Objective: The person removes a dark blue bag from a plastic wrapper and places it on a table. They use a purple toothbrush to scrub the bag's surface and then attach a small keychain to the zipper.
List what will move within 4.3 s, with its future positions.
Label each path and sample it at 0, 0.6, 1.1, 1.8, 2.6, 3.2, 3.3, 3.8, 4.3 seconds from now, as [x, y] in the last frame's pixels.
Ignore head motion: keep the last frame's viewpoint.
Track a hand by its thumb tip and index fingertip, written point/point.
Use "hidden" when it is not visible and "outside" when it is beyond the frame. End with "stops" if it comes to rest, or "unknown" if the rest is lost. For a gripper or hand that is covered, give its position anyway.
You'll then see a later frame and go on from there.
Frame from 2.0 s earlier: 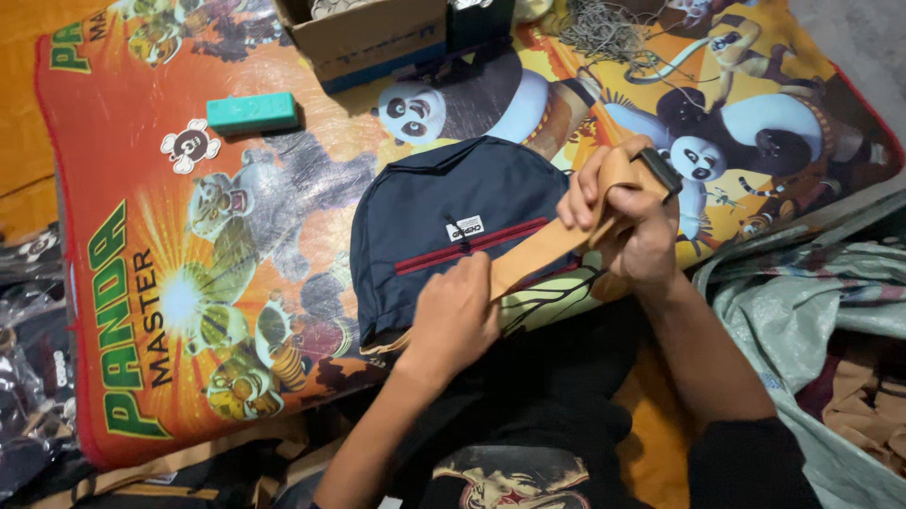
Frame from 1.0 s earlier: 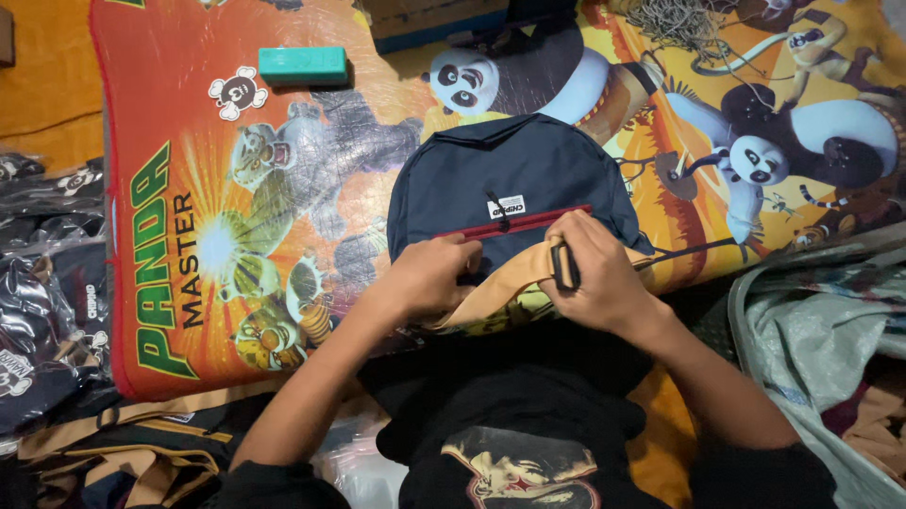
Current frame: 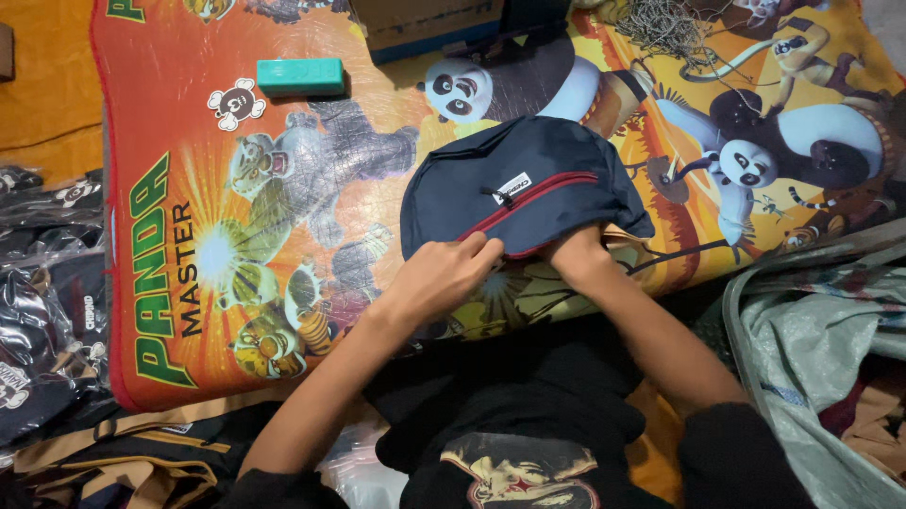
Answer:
left hand: [483, 258]/[483, 259] [453, 261]/[438, 247] [453, 285]/[448, 249] [475, 303]/[448, 258] [456, 283]/[449, 246] [484, 289]/[506, 220] [522, 292]/[549, 219] [556, 250]/[592, 204] [557, 248]/[584, 217]
right hand: [511, 252]/[518, 251] [504, 223]/[511, 227] [468, 203]/[488, 212] [510, 225]/[522, 232] [519, 256]/[529, 266] [590, 244]/[609, 229] [606, 239]/[626, 227] [603, 242]/[595, 230] [599, 250]/[593, 235]

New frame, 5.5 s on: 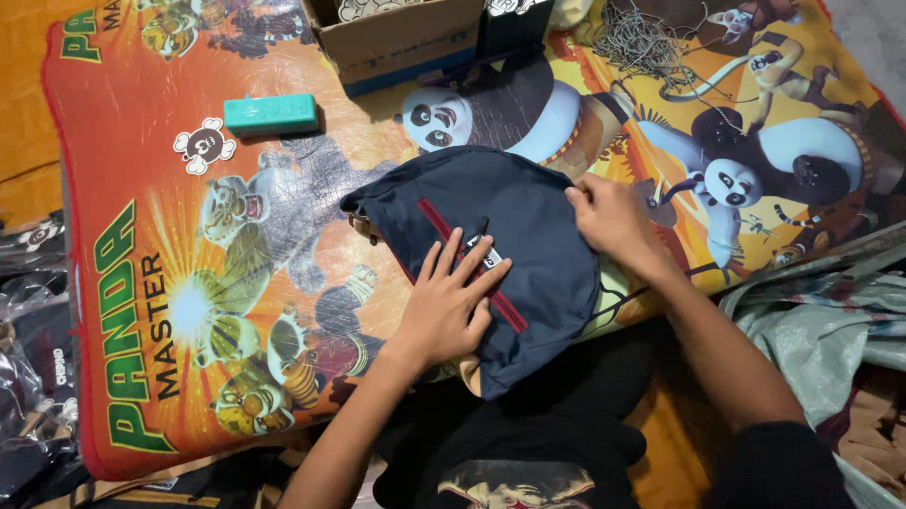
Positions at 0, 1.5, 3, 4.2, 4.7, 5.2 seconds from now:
left hand: [484, 305]/[510, 263] [465, 174]/[468, 158] [486, 166]/[469, 162] [498, 151]/[471, 152] [507, 165]/[480, 158] [505, 169]/[475, 155]
right hand: [566, 192]/[574, 199] [556, 199]/[565, 188] [560, 193]/[570, 195] [549, 175]/[568, 197] [556, 199]/[574, 205] [573, 219]/[601, 216]

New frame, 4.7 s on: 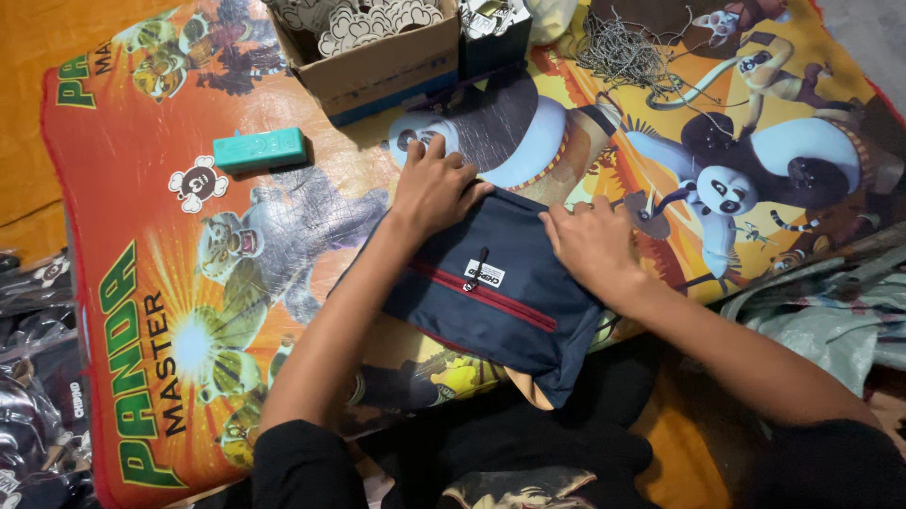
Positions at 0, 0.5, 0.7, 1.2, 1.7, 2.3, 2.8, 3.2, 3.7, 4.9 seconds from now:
left hand: [493, 187]/[466, 181] [492, 191]/[462, 178] [479, 194]/[457, 179] [472, 193]/[446, 176] [466, 186]/[447, 183] [466, 186]/[452, 182] [442, 185]/[420, 194] [419, 200]/[404, 199] [417, 201]/[409, 191] [442, 275]/[420, 229]
right hand: [545, 218]/[564, 222] [563, 238]/[592, 232] [561, 243]/[590, 235] [559, 232]/[587, 239] [569, 225]/[597, 214] [506, 250]/[511, 185] [500, 254]/[492, 192] [500, 254]/[492, 193] [499, 254]/[491, 194] [492, 294]/[529, 235]

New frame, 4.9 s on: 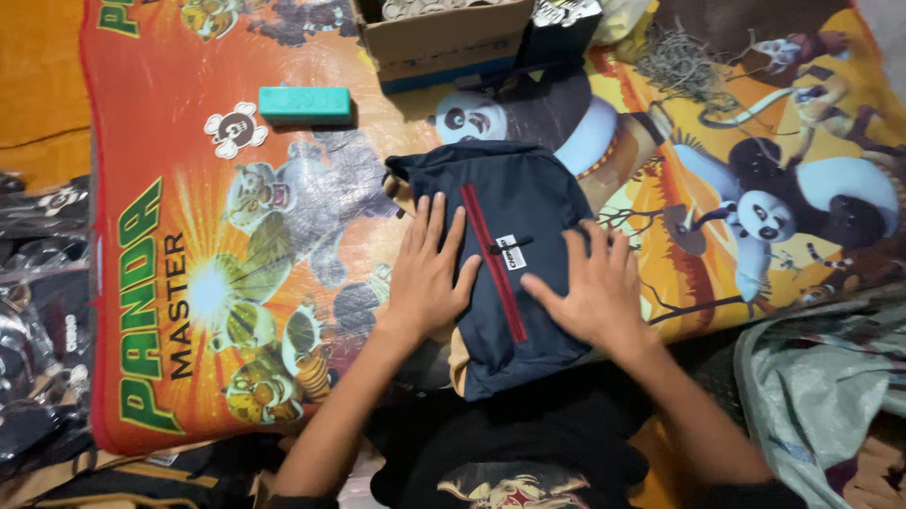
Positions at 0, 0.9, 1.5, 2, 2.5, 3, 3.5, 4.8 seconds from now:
teal rectangular block: [304, 105] [304, 105] [310, 107] [360, 118] stops
left hand: [478, 259]/[463, 209] [471, 258]/[465, 205] [454, 258]/[455, 215] [456, 258]/[460, 212] [459, 257]/[463, 210] [457, 242]/[433, 201] [436, 205]/[421, 190] [436, 202]/[417, 191]
right hand: [525, 285]/[570, 232] [460, 147]/[477, 133] [326, 127]/[303, 102] [382, 127]/[374, 98] [518, 100]/[505, 79] [498, 184]/[494, 170] [506, 174]/[503, 166] [509, 185]/[513, 188]

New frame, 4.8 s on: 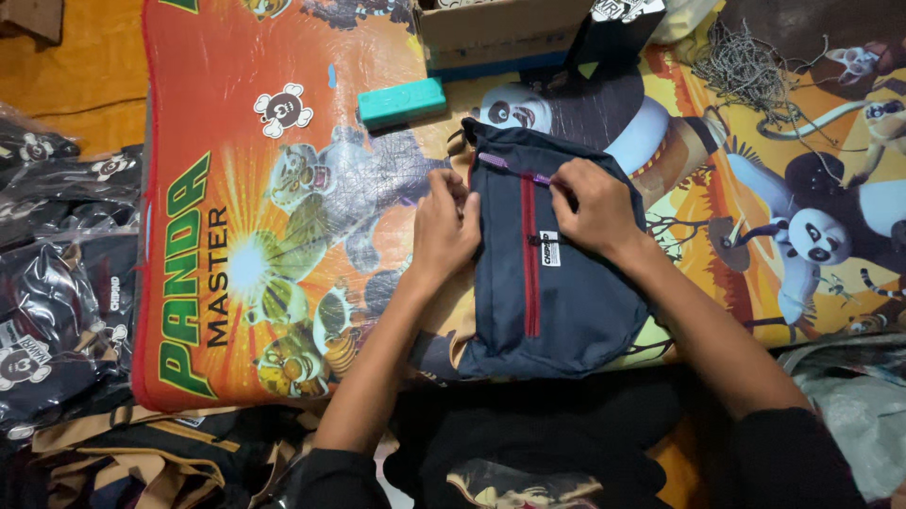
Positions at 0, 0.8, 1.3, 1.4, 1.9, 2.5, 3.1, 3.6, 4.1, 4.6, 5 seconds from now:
purple toothbrush: [535, 177] [531, 221] [530, 264] [539, 237] [538, 237] [531, 296] [573, 290] [563, 358] [631, 349] [659, 234] [622, 173]
left hand: [476, 196]/[459, 183] [465, 214]/[449, 195] [463, 234]/[457, 218] [464, 235]/[455, 220] [475, 261]/[466, 240] [464, 255]/[454, 244] [509, 282]/[544, 243] [534, 302]/[554, 259] [534, 309]/[555, 262] [540, 311]/[588, 259] [539, 309]/[585, 260]
right hand: [552, 184]/[556, 188] [553, 219]/[562, 230] [551, 254]/[562, 267] [561, 230]/[572, 249] [563, 250]/[570, 257] [555, 289]/[571, 303] [605, 314]/[607, 301] [596, 371]/[595, 365] [662, 367]/[659, 362] [677, 271]/[675, 260] [647, 193]/[642, 186]

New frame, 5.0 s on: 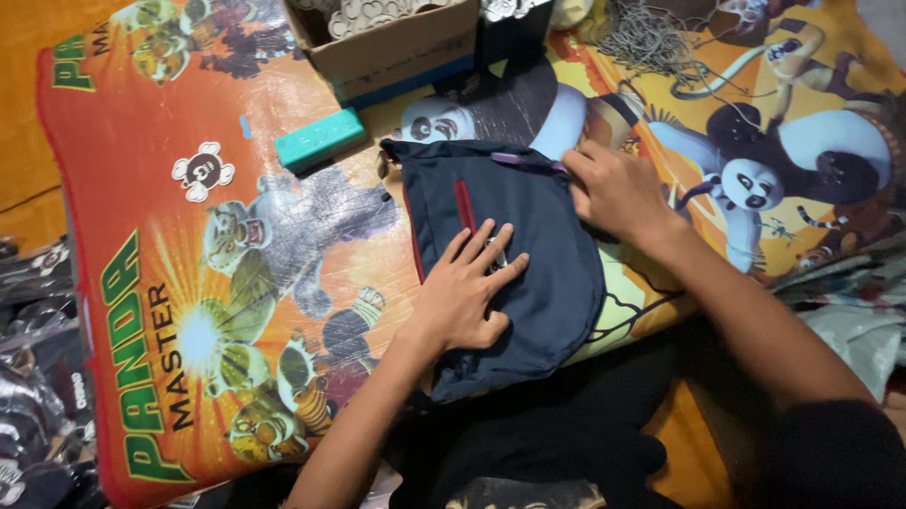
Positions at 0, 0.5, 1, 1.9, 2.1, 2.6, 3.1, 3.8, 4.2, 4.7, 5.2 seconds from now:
purple toothbrush: [549, 165] [561, 175] [647, 347] [596, 244] [622, 317] [607, 338] [591, 371] [642, 352] [588, 216] [637, 292] [578, 186]
left hand: [495, 318]/[529, 260] [493, 317]/[525, 259] [502, 322]/[531, 260] [571, 244]/[568, 254] [576, 242]/[572, 250] [565, 232]/[569, 234] [560, 233]/[569, 231] [561, 237]/[568, 235] [564, 242]/[566, 244] [567, 240]/[583, 197] [530, 185]/[536, 172]
right hand: [577, 180]/[571, 174] [601, 193]/[597, 177] [683, 363]/[686, 369] [598, 249]/[602, 247] [632, 333]/[630, 339] [615, 359]/[618, 363] [597, 386]/[595, 390] [662, 378]/[662, 375] [594, 223]/[596, 221] [655, 317]/[657, 312] [596, 199]/[604, 196]

